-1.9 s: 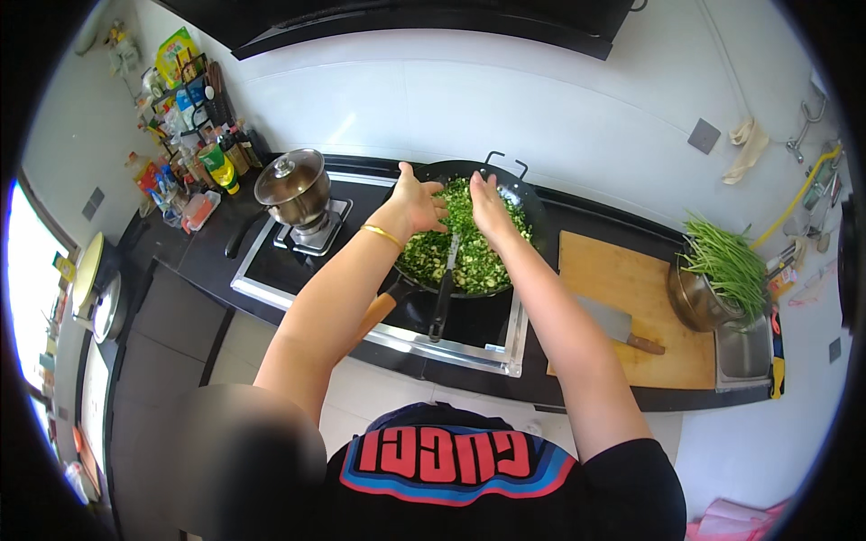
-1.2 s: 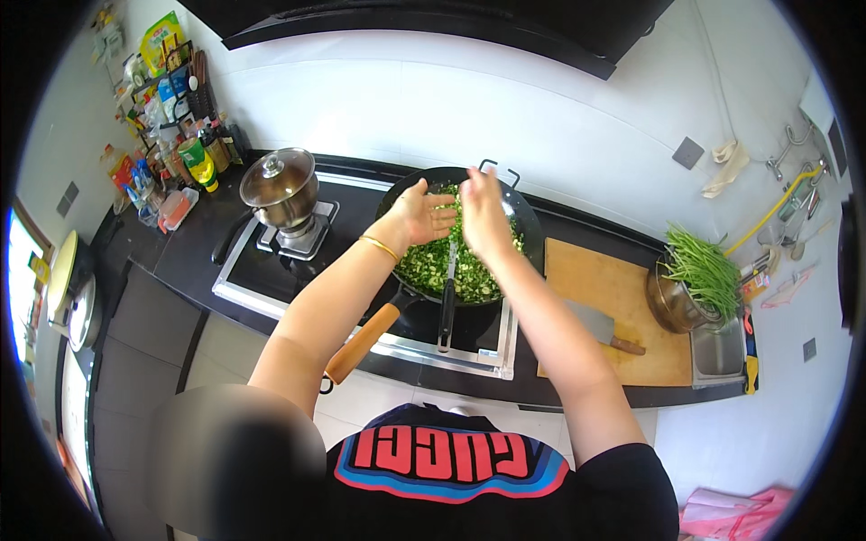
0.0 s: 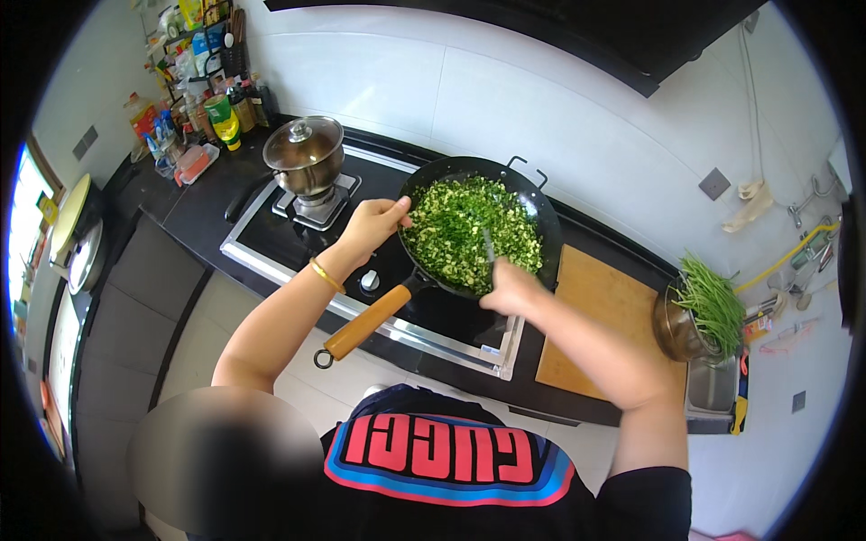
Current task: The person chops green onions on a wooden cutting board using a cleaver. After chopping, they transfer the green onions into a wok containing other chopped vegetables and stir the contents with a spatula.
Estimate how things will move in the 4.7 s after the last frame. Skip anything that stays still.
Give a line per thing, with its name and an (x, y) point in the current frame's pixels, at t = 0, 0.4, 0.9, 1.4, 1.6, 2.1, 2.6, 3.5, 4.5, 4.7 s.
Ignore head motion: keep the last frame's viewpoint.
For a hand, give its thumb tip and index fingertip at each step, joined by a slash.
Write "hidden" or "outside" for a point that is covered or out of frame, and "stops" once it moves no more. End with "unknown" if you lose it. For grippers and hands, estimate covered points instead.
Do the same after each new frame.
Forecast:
metal spatula with black handle: (491, 257) (520, 211) (550, 218) (498, 236) (499, 245) (505, 243) (489, 254) (520, 216) (522, 247) (550, 264)
left hand: (408, 204)/(409, 226) (402, 258)/(408, 253) (441, 248)/(441, 233) (410, 241)/(410, 229) (415, 234)/(416, 222) (427, 234)/(429, 217) (396, 330)/(400, 286) (383, 333)/(393, 286) stops
right hand: (488, 301)/(502, 269) (565, 244)/(563, 225) (583, 246)/(590, 247) (529, 265)/(527, 249) (550, 286)/(539, 258) (543, 290)/(538, 265) (543, 295)/(525, 267) (554, 250)/(549, 223) (564, 281)/(556, 260) (611, 306)/(594, 272)

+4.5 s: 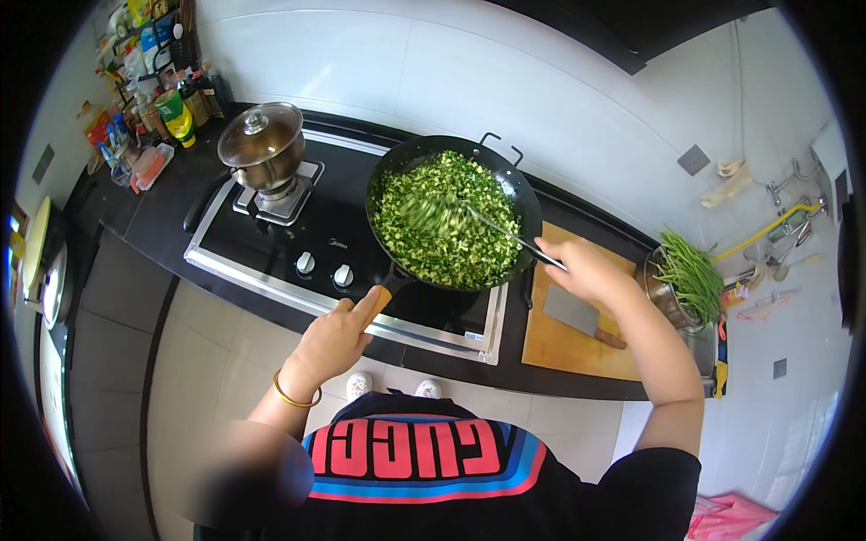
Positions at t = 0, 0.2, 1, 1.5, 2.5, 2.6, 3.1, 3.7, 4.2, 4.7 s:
metal spatula with black handle: (506, 234) (540, 255) (548, 221) (504, 213) (481, 237) (490, 237) (465, 259) (515, 184) (478, 235) (510, 210)
right hand: (551, 268)/(542, 246) (604, 297)/(585, 263) (590, 259)/(585, 237) (521, 230)/(521, 240) (518, 278)/(510, 248) (538, 287)/(528, 252) (515, 295)/(504, 267) (541, 214)/(537, 191) (555, 258)/(520, 237) (535, 238)/(525, 214)

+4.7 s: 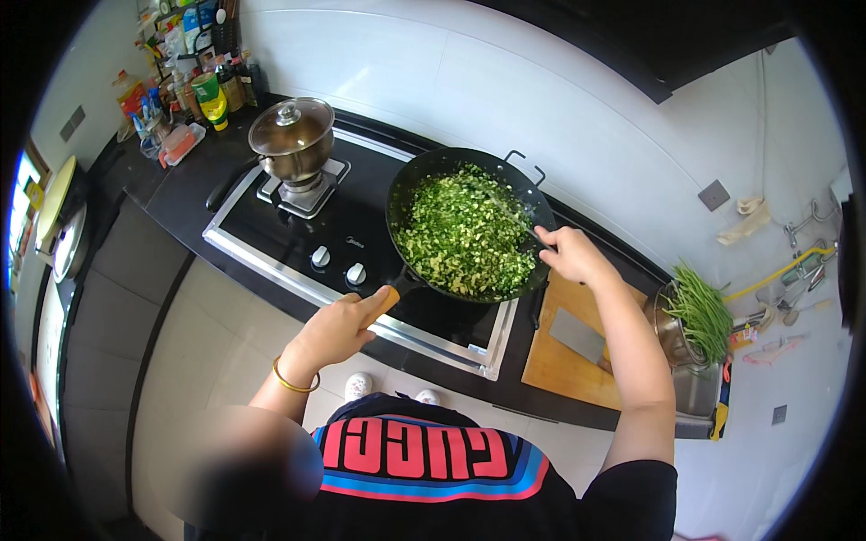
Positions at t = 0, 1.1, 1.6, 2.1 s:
metal spatula with black handle: (525, 227) (547, 272) (519, 270) (474, 229)
right hand: (547, 257)/(540, 233) (608, 322)/(593, 288) (577, 314)/(566, 291) (514, 266)/(509, 245)

